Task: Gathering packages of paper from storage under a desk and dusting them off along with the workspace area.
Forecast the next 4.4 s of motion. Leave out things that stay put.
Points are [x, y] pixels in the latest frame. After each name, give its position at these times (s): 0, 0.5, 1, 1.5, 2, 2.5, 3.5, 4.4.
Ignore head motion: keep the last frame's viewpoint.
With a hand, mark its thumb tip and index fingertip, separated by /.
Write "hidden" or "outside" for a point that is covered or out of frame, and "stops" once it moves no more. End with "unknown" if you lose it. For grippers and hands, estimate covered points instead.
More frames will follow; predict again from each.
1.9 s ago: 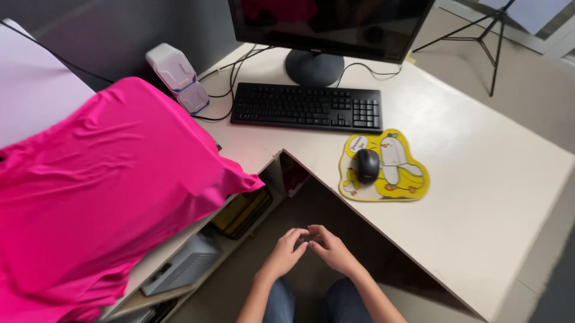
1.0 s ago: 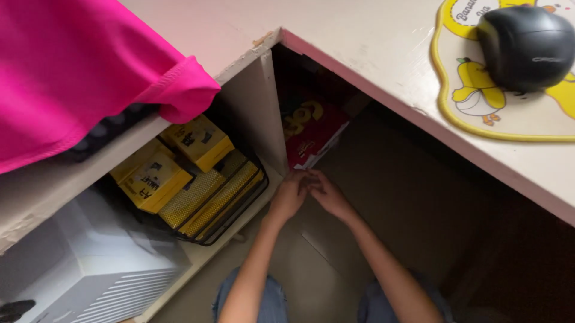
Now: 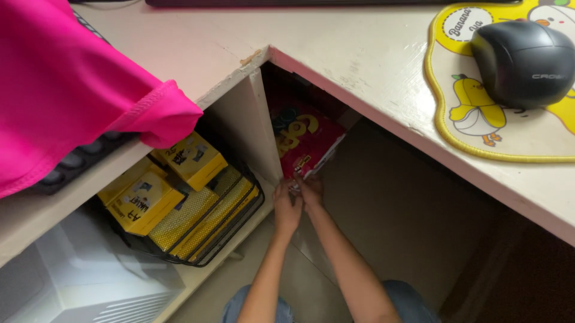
long pink Copy One paper pack: [300, 136] [301, 144] [309, 155] [314, 161] [317, 179] [323, 192] [307, 219] [340, 141]
left hand: [297, 197]/[295, 182] [286, 191]/[283, 189] [296, 195]/[297, 192] [295, 193]/[290, 190] [287, 205]/[289, 199] [280, 210]/[286, 209] [255, 249]/[219, 217] [218, 282]/[227, 207]
right hand: [294, 173]/[299, 173] [298, 180]/[301, 180] [303, 209]/[307, 205] [357, 195]/[353, 193] [363, 222]/[355, 215] [377, 233]/[379, 214] [364, 226]/[372, 199] [438, 195]/[425, 171]

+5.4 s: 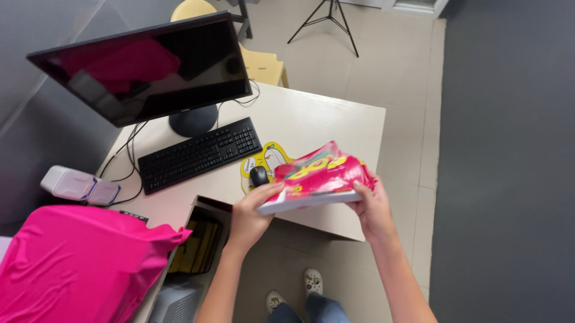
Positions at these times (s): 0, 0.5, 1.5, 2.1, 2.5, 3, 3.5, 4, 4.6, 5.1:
long pink Copy One paper pack: [318, 177] [353, 162] [341, 167] [343, 167] [343, 170] [343, 170] [343, 170] [343, 170] hidden hidden
left hand: [278, 207]/[281, 185] [318, 184]/[332, 174] [313, 216]/[309, 193] [313, 212]/[309, 195] [316, 215]/[311, 198] [270, 224]/[265, 211] [243, 234]/[240, 225] [244, 231]/[241, 223] [247, 225]/[242, 216] [246, 215]/[238, 208]
right hand: [358, 182]/[360, 169] [387, 196]/[388, 186] [352, 220]/[365, 212] [357, 215]/[364, 211] [337, 216]/[350, 209] [282, 224]/[280, 214] [249, 235]/[245, 227] [247, 231]/[243, 224] [250, 224]/[245, 218] [249, 211]/[246, 207]

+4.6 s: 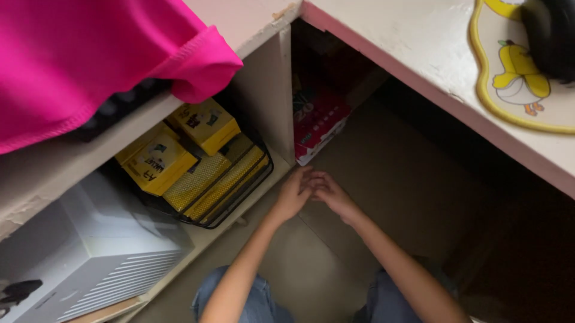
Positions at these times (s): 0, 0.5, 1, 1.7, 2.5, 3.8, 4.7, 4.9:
pink paper pack marked SHORT: [312, 115] [312, 115] [312, 115] [312, 115] [307, 115] [320, 146] [348, 164] [358, 167]
left hand: [311, 187]/[311, 167] [312, 173]/[306, 152] [305, 167]/[297, 152] [299, 156]/[300, 148] [295, 165]/[299, 157] [303, 171]/[304, 168] [303, 177]/[308, 180] [305, 182]/[310, 185]
right hand: [316, 190]/[310, 175] [320, 168]/[317, 158] [311, 156]/[310, 151] [313, 151]/[311, 147] [306, 152]/[303, 153] [342, 181]/[338, 179] [369, 193]/[361, 190] [378, 194]/[371, 190]

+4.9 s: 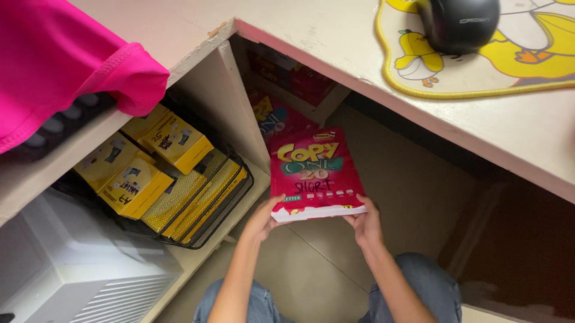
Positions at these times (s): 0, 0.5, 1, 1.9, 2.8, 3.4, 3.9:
pink paper pack marked SHORT: [313, 172] [310, 174] [304, 175] [389, 215] outside outside outside
left hand: [282, 196]/[289, 198] [270, 200]/[279, 202] [250, 205]/[265, 214] outside unknown
right hand: [360, 197]/[353, 194] [361, 195]/[368, 200] [378, 188]/[381, 198] unknown

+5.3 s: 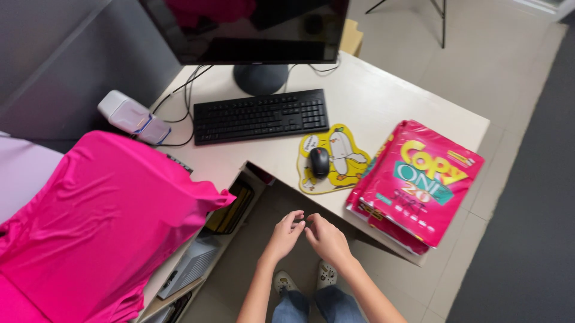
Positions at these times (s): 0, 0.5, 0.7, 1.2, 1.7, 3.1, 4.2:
left hand: [303, 222]/[302, 211] [268, 218]/[268, 211] [268, 213]/[268, 208] [272, 210]/[272, 204] [269, 200]/[268, 194] [271, 193]/[268, 189] [267, 187]/[269, 186]
right hand: [306, 230]/[310, 220] [268, 220]/[269, 214] [270, 218]/[268, 211] [273, 211]/[272, 206] [270, 202]/[269, 197] [265, 178]/[267, 176] [274, 189]/[274, 188]

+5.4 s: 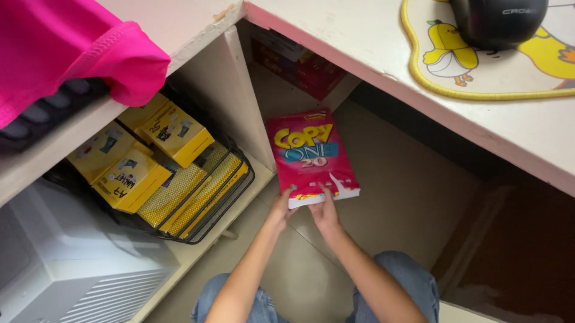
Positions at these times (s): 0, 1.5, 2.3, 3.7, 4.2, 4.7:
pink paper pack with blue label: [311, 154] [316, 220] hidden hidden hidden hidden
left hand: [291, 187]/[293, 187] [271, 254]/[279, 254] unknown
right hand: [324, 186]/[318, 182] [327, 268]/[320, 261] unknown

